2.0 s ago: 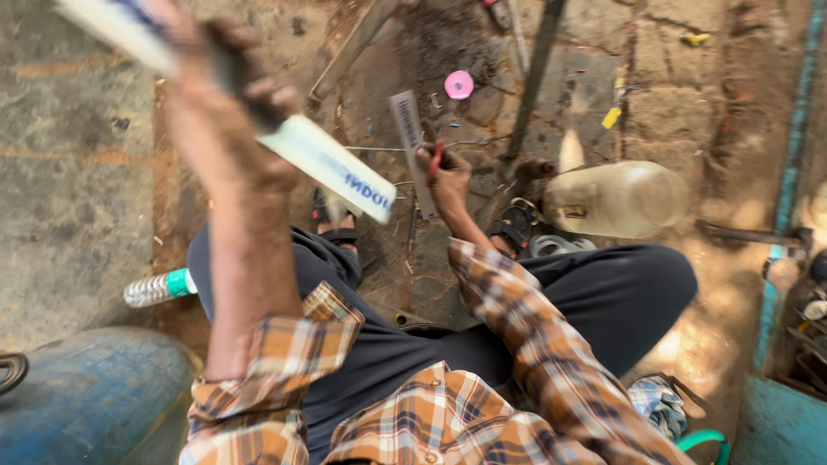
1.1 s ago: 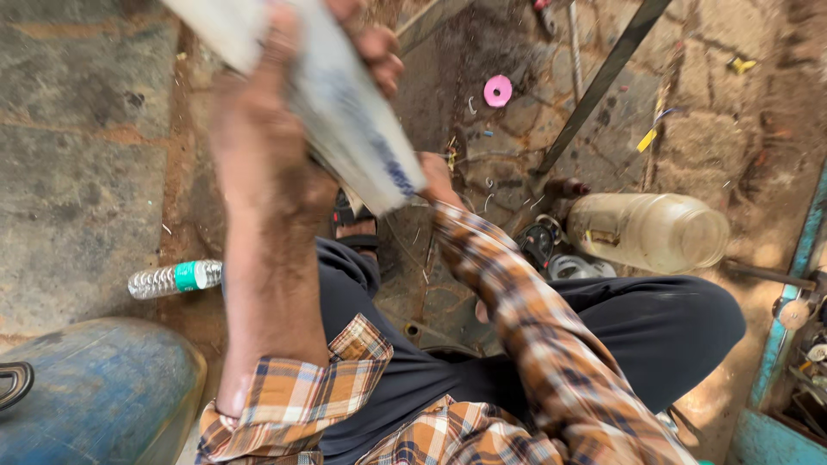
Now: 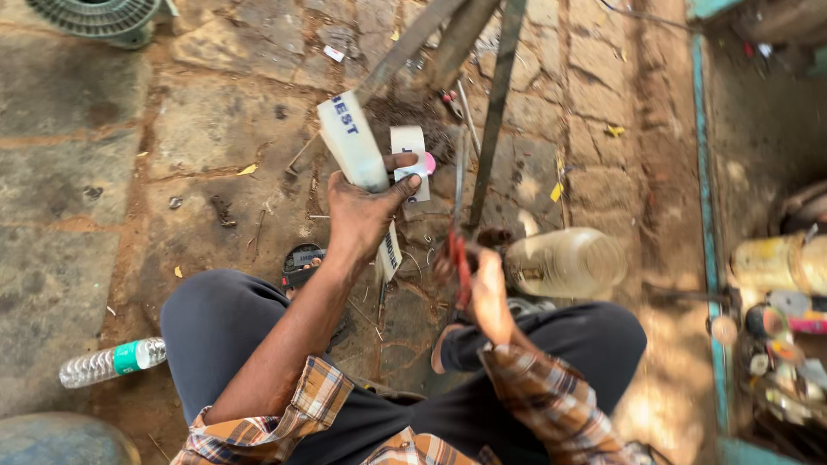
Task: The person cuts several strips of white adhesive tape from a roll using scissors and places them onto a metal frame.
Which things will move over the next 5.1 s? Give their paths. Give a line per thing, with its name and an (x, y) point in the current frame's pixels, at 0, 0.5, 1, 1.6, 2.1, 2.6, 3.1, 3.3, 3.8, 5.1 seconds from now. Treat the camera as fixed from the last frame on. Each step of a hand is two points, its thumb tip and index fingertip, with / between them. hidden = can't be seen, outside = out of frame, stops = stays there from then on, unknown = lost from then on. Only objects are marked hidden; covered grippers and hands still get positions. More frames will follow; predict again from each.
red-handled scissors: (457, 235) (436, 247) (439, 243) (445, 242) (436, 245) (436, 246) (439, 243) stops
bundle of white printed strips: (363, 171) (366, 168) (370, 172) (386, 186) (361, 144) (361, 150) (375, 179) (373, 179) (383, 186) (376, 171)
translucent printed strip: (410, 161) (401, 149) (406, 152) (419, 153) (425, 145) (406, 149) (411, 174) stops
left hand: (417, 181)/(408, 162) (416, 179)/(394, 140) (420, 183)/(405, 151) (435, 207)/(427, 178) (409, 168)/(406, 147) (408, 177)/(402, 149) (425, 198)/(415, 161) (421, 203)/(412, 164) (431, 208)/(421, 161) (426, 196)/(416, 158)
right hand: (455, 262)/(445, 241) (428, 286)/(431, 285) (421, 287)/(440, 290) (428, 276)/(443, 278) (424, 282)/(448, 292) (429, 279)/(442, 286) (429, 280)/(442, 276) (426, 279)/(446, 280) (425, 275)/(444, 279) (440, 275)/(439, 279)

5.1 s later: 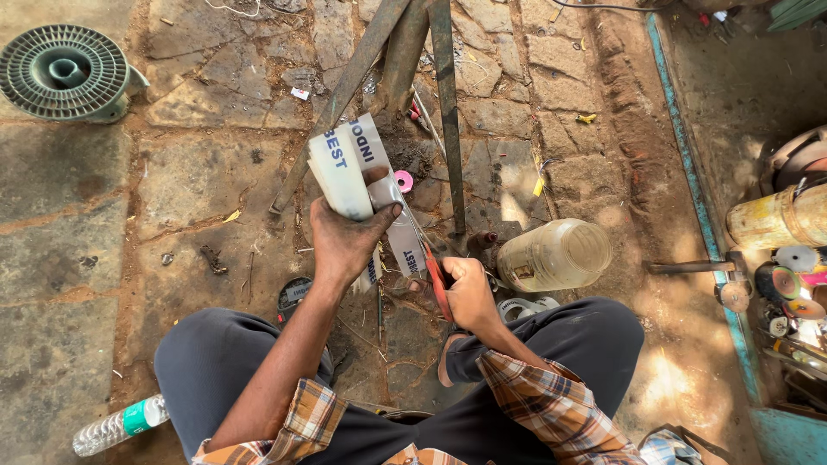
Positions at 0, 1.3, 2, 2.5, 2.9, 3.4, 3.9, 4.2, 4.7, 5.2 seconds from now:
red-handled scissors: (425, 248) (422, 254) (422, 252) (425, 248) (430, 242) (441, 217) (341, 277) (339, 276) (363, 239) (400, 184)
bundle of white printed strips: (348, 196) (335, 191) (338, 196) (357, 204) (371, 209) (338, 209) (194, 187) (190, 184) (212, 193) (311, 180)
translucent printed strip: (385, 194) (384, 207) (384, 205) (401, 222) (411, 218) (386, 212) (360, 303) hidden hidden hidden
left hand: (398, 211)/(383, 178) (382, 197)/(369, 171) (386, 206)/(372, 176) (405, 216)/(389, 183) (415, 227)/(401, 193) (383, 207)/(360, 180) (216, 157)/(222, 157) (220, 161)/(224, 155) (195, 176)/(239, 177) (337, 183)/(345, 187)
right hand: (430, 284)/(430, 288) (425, 287)/(434, 287) (428, 284)/(434, 293) (422, 280)/(434, 291) (414, 272)/(434, 281) (407, 245)/(411, 236) (340, 279)/(349, 279) (342, 284)/(350, 280) (354, 295)/(358, 294) (387, 206)/(386, 199)

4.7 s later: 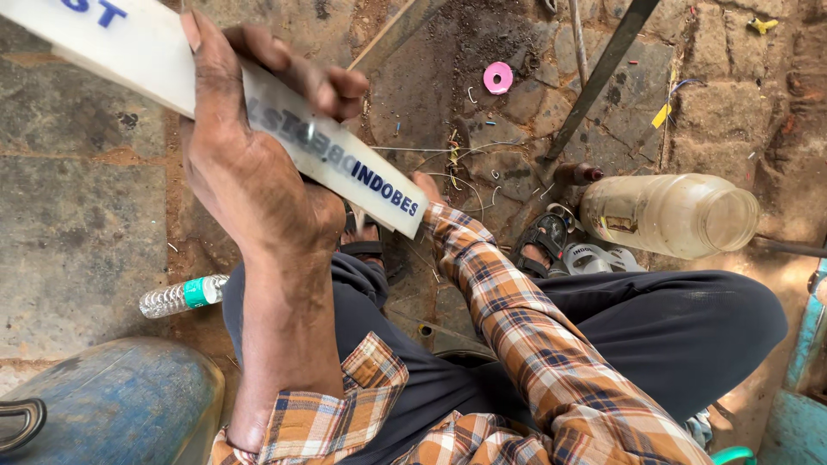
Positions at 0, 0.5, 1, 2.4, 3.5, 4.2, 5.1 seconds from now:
red-handled scissors: (428, 142) (512, 86) (624, 144) (532, 219) (539, 217) stops
bundle of white printed strips: (239, 101) (409, 88) (520, 163) (459, 128) (468, 123) (473, 124) (488, 144)
translucent printed strip: hidden (446, 136) (554, 205) (516, 84) (542, 107) (529, 89) (534, 118)
left hand: (205, 62)/(288, 71) (455, 105)/(461, 108) (567, 184)/(554, 173) (532, 155)/(522, 118) (539, 145)/(530, 109) (543, 160)/(536, 113) (549, 183)/(546, 113)
right hand: (397, 195)/(401, 194) (484, 117)/(483, 104) (578, 187)/(582, 174) (506, 266)/(532, 276) (511, 261)/(536, 276) (511, 261)/(541, 274) (512, 256)/(533, 268)

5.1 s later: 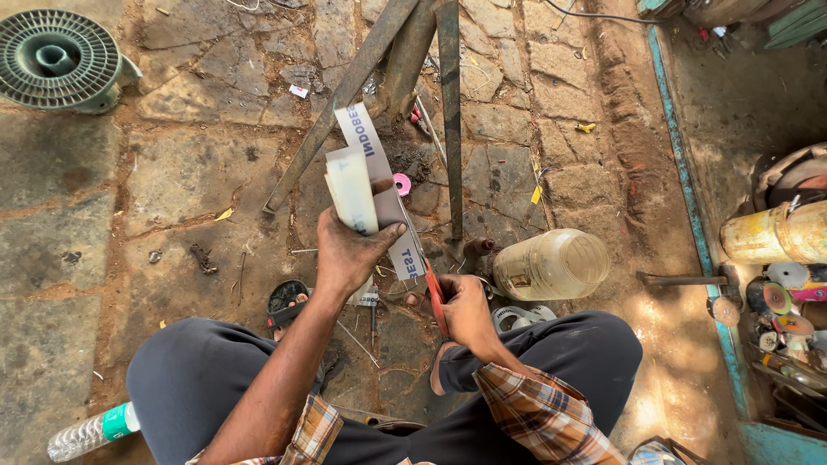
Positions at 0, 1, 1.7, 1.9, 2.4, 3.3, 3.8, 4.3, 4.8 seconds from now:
red-handled scissors: (425, 262) (428, 258) (427, 266) (426, 264) (426, 259) (463, 238) (367, 278) (365, 253) (490, 198)
bundle of white printed strips: (357, 212) (363, 214) (351, 203) (353, 204) (361, 210) (364, 202) (204, 208) (238, 183) (381, 214)
translucent printed strip: (381, 191) (399, 203) (415, 244) (419, 244) (431, 252) (428, 230) (348, 296) (367, 298) (367, 298)
translucent printed strip: hidden hidden hidden hidden hidden hidden hidden (294, 226) (420, 227)
left hand: (404, 230)/(388, 188) (409, 230)/(400, 206) (399, 213)/(390, 189) (403, 217)/(394, 187) (407, 224)/(397, 192) (409, 212)/(379, 187) (162, 176)/(214, 189) (246, 160)/(271, 157) (417, 231)/(412, 222)
right hand: (410, 299)/(432, 308) (412, 292)/(428, 299) (407, 294)/(424, 301) (409, 294)/(420, 299) (410, 289)/(425, 297) (426, 258)/(430, 254) (367, 292)/(366, 293) (362, 264)/(376, 272) (456, 223)/(456, 205)

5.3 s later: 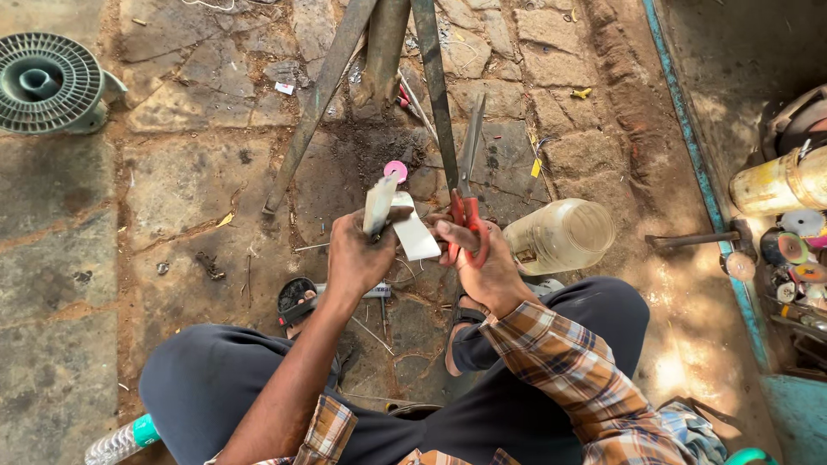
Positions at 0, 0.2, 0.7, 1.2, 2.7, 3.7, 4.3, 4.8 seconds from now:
red-handled scissors: (463, 191) (463, 198) (409, 271) (414, 266) (422, 254) stops
bundle of white printed strips: (376, 217) (375, 218) (314, 198) (319, 203) (349, 215) (342, 207) (323, 190) (334, 199)
translucent printed strip: (411, 230) (416, 210) (289, 163) (299, 171) (369, 183) (379, 198) (351, 175) (378, 206)
left hand: (387, 230)/(407, 206) (395, 238)/(413, 203) (365, 197)/(349, 168) (370, 199)/(353, 174) (398, 220)/(373, 205) (391, 216)/(381, 190) (372, 194)/(360, 169) (385, 206)/(368, 175)
right hand: (446, 226)/(434, 220) (437, 233)/(434, 222) (406, 300)/(406, 295) (402, 304)/(419, 305) (409, 286)/(429, 295) (403, 284)/(421, 291) (401, 289)/(425, 299) (405, 283)/(425, 290)

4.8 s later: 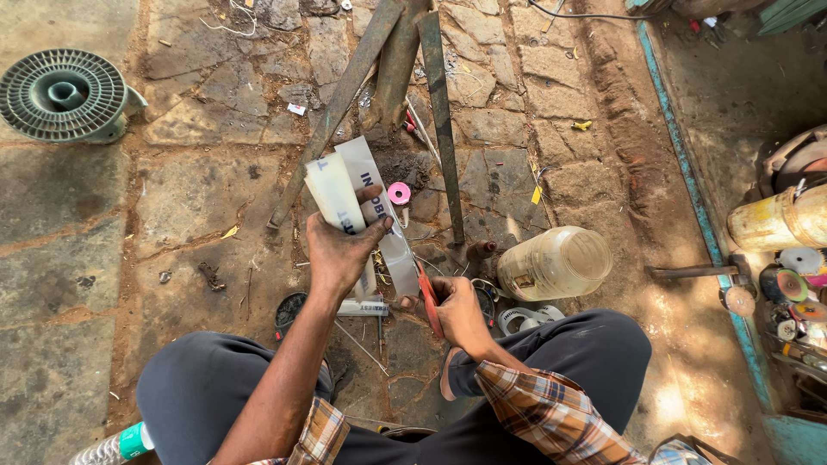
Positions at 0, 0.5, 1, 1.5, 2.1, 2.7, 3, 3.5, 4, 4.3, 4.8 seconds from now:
red-handled scissors: (420, 271) (422, 266) (418, 271) (423, 266) (436, 264) (394, 270) (374, 296) (397, 232) (455, 201) (441, 256) (427, 263)
bundle of white printed strips: (341, 214) (349, 220) (328, 199) (346, 217) (358, 223) (232, 216) (207, 214) (295, 193) (387, 214) (345, 200) (344, 199)
translucent printed strip: (380, 217) (386, 218) (379, 217) (396, 238) (406, 246) (376, 289) (367, 315) (377, 300) stops
translucent printed strip: hidden hidden hidden hidden hidden hidden hidden (333, 202) (404, 261) (381, 207) (384, 207)
left hand: (389, 223)/(375, 193) (397, 233)/(383, 197) (376, 207)/(365, 186) (395, 228)/(386, 202) (403, 233)/(394, 207) (219, 186)/(243, 181) (171, 202)/(219, 186) (328, 184)/(327, 191) (424, 220)/(418, 220) (393, 200)/(386, 192) (395, 204)/(386, 190)
right hand: (407, 300)/(427, 307) (404, 299)/(423, 304) (405, 302)/(424, 312) (410, 298)/(420, 298) (415, 287)/(426, 295) (384, 285)/(385, 281) (376, 304)/(383, 305) (385, 242)/(384, 239) (431, 229)/(435, 213) (436, 277)/(432, 276) (414, 302)/(420, 296)

